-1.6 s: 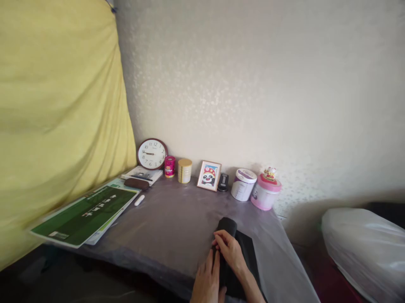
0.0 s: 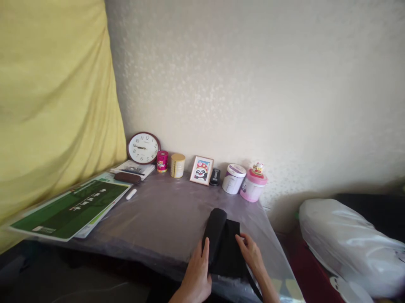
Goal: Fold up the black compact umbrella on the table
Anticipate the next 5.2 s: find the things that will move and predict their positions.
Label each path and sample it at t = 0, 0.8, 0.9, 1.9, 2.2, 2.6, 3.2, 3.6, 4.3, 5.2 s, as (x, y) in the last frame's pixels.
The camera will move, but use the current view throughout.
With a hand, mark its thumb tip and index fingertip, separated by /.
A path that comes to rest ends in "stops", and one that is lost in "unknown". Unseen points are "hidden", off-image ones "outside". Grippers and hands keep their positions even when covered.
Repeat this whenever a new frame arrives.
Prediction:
left hand: (204, 277)/(206, 239) (203, 277)/(206, 239) (203, 277)/(206, 239) (201, 274)/(202, 243) (204, 274)/(204, 242) (200, 269)/(203, 243) (201, 273)/(205, 242) stops
right hand: (238, 236)/(237, 236) (219, 221)/(218, 219) (216, 220)/(215, 218) (205, 224)/(202, 228) (206, 232)/(200, 231) (209, 216)/(205, 216) (228, 212)/(225, 212) (241, 235)/(236, 237) (226, 229)/(226, 224) (208, 226)/(208, 220)

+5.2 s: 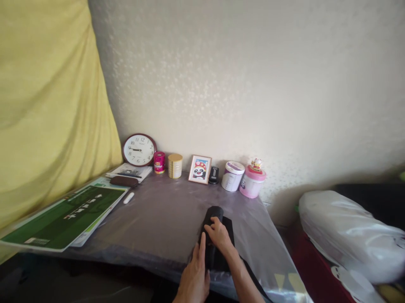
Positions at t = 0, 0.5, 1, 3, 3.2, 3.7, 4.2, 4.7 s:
black compact umbrella: (215, 241) (212, 238) (213, 240) (218, 242) (219, 245) (220, 237) (227, 238) (227, 241)
left hand: (201, 274)/(202, 236) (202, 269)/(202, 239) (201, 269)/(199, 244) unknown
right hand: (208, 225)/(208, 220) (207, 225)/(204, 229) (208, 231)/(204, 226) (222, 220)/(228, 218) (227, 222)/(226, 220) (227, 222)/(229, 217) (234, 225)/(230, 220) unknown

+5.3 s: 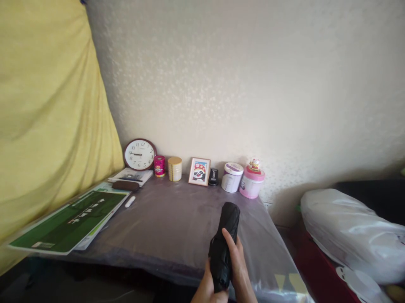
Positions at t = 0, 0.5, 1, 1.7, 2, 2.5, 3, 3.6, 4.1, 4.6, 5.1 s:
black compact umbrella: (223, 247) (224, 249) (227, 248) (227, 242) (228, 244) (224, 242) (222, 239) (221, 238) (220, 242) (219, 243) (223, 243)
left hand: (227, 293)/(216, 254) (225, 299)/(218, 250) (227, 295)/(222, 252) (222, 286)/(216, 245) (233, 280)/(212, 239) (210, 273)/(214, 238) (214, 266)/(216, 236) (213, 268)/(220, 244) (210, 275)/(209, 243) (205, 277)/(207, 244) (199, 279)/(210, 244)
right hand: (226, 230)/(224, 230) (227, 233)/(224, 232) (230, 232)/(228, 231) (227, 233)/(227, 230) (230, 232)/(225, 232) (226, 237)/(228, 228) (228, 244)/(227, 243) (222, 235)/(222, 236) (224, 224)/(220, 225) (220, 235)/(212, 232) (254, 245)/(250, 242)

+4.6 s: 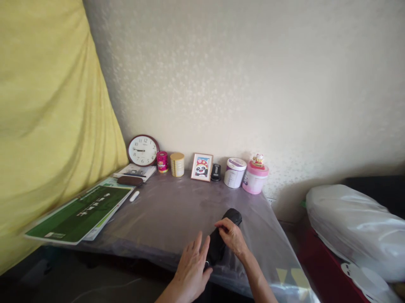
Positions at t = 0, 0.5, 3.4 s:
left hand: (206, 270)/(208, 238) (200, 271)/(212, 238) (213, 269)/(217, 248)
right hand: (221, 229)/(214, 227) (256, 240)/(252, 237) (258, 266)/(258, 273)

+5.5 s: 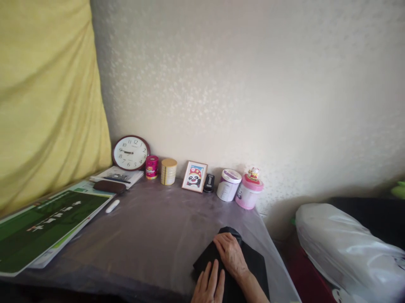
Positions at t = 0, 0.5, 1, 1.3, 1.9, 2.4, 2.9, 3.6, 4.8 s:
left hand: (214, 288)/(224, 269) (208, 290)/(222, 271) (205, 289)/(222, 270) (204, 298)/(220, 268) (206, 299)/(217, 268) (209, 289)/(217, 272) outside/(213, 280) (207, 288)/(220, 266) outside/(217, 267)
right hand: (217, 239)/(213, 242) (228, 230)/(222, 229) unknown

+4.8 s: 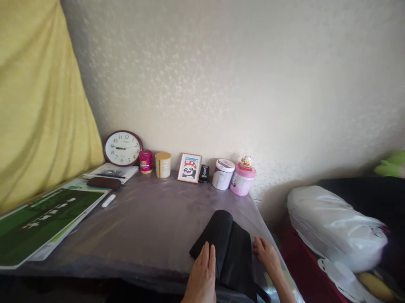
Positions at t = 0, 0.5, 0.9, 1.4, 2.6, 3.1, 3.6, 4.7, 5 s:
black compact umbrella: (222, 250) (222, 248) (222, 248) (221, 247) (218, 243) (217, 245) (218, 245) (218, 245) (215, 243)
left hand: (206, 290)/(213, 246) (205, 290)/(209, 245) (206, 290)/(209, 245) (206, 293)/(209, 246) (206, 277)/(213, 246) (202, 279)/(210, 244) (200, 287)/(206, 243) (200, 289)/(207, 243) (201, 293)/(207, 244)
right hand: (255, 239)/(251, 239) (252, 239)/(250, 241) (247, 235)/(243, 237) (228, 216)/(224, 216) (206, 233)/(200, 233) (213, 210)/(209, 212) (250, 228)/(245, 234) (241, 229)/(240, 238) (228, 215)/(226, 222)

